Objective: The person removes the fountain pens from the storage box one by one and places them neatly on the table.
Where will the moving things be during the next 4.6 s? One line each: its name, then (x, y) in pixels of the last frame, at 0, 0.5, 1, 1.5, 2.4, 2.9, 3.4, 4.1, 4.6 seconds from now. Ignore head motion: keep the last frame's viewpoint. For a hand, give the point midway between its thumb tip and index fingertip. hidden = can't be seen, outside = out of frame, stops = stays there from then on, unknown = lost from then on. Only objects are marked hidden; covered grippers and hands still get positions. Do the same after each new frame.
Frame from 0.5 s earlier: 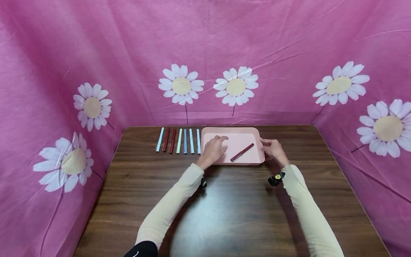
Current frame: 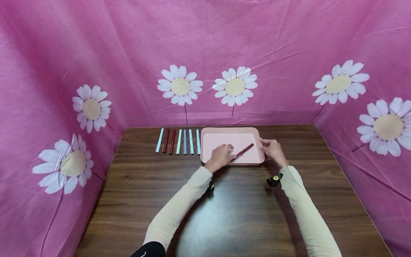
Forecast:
dark red fountain pen: (242, 153) (245, 153) (241, 151) (241, 156) (237, 159) (231, 150) (220, 139) (197, 134) (181, 133)
left hand: (239, 153) (240, 157) (237, 159) (234, 157) (232, 161) (226, 155) (217, 144) (199, 136) (183, 135)

